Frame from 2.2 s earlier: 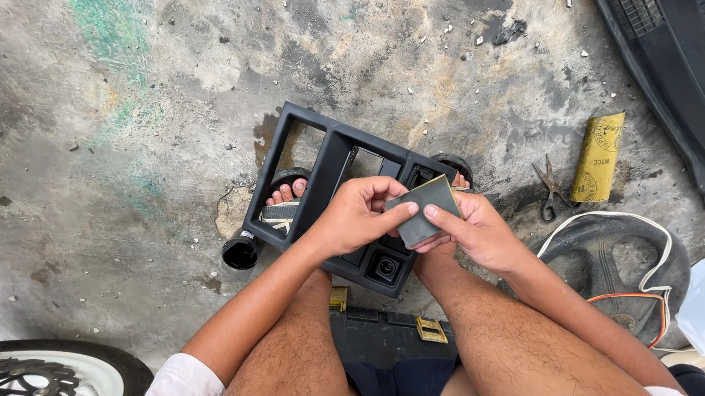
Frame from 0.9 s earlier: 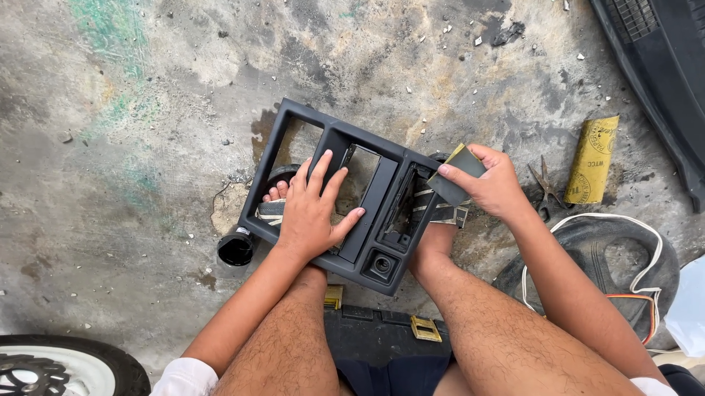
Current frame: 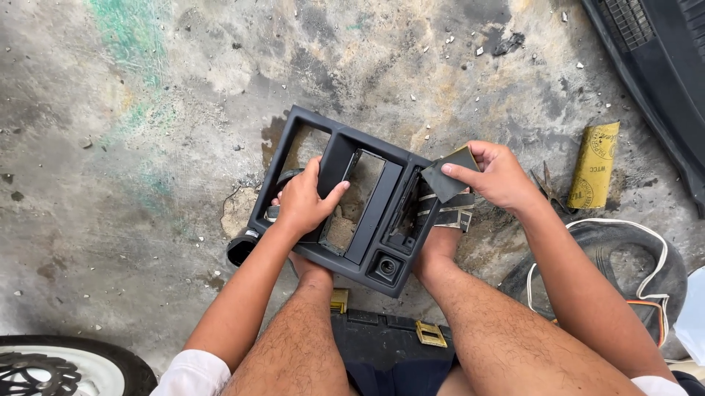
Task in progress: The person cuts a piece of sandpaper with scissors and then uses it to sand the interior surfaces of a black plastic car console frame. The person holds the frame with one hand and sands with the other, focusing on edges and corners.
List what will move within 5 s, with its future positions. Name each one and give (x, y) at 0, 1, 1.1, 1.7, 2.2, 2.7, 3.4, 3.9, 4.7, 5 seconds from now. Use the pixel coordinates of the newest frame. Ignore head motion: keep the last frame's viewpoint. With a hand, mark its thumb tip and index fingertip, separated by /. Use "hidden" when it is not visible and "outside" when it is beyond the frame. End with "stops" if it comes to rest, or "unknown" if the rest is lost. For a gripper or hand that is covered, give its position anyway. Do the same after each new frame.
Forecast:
small folded gray sandpaper piece: (449, 174) (447, 178) (428, 170) (431, 171) (441, 176) (444, 178) (423, 170) (444, 179) (510, 159) (500, 167)
left hand: (344, 184)/(325, 163) (346, 184)/(325, 161) (346, 185)/(325, 161) (345, 185)/(323, 161) (346, 186)/(324, 163) (346, 184)/(323, 161) (346, 186)/(325, 164) (345, 184)/(325, 164) (343, 179)/(321, 150) (397, 185)/(391, 155)
right hand: (438, 171)/(445, 165) (439, 170)/(450, 172) (418, 162)/(433, 163) (428, 163)/(439, 166) (439, 167)/(450, 170) (441, 166)/(452, 169) (424, 163)/(435, 164) (440, 174)/(455, 177) (510, 168)/(514, 148) (494, 171)/(501, 152)

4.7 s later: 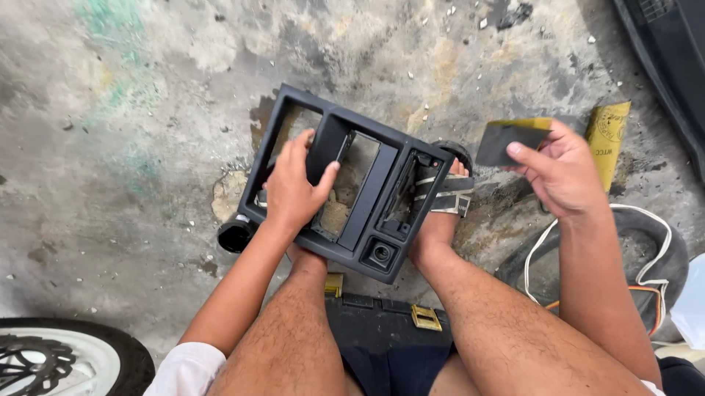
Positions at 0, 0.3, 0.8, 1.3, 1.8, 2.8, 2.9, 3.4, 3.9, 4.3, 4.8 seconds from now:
small folded gray sandpaper piece: (511, 142) (501, 151) (441, 201) (463, 180) (456, 153) (448, 168) (452, 148) (444, 169) (468, 143) (447, 172) (458, 146)
left hand: (335, 163)/(312, 132) (390, 169)/(385, 138) (422, 210)/(418, 225) (351, 159)/(331, 125) (335, 172)/(315, 160) (336, 169)/(310, 160) (337, 172)/(310, 158) (339, 173)/(310, 157) stops
right hand: (511, 152)/(517, 130) (494, 155)/(503, 134) (450, 210)/(449, 196) (480, 154)/(467, 169) (435, 129)/(457, 138) (427, 146)/(432, 158) (439, 121)/(443, 138) (415, 159)/(427, 162) (450, 116)/(449, 132) (424, 149)/(430, 160) (440, 123)/(448, 132)

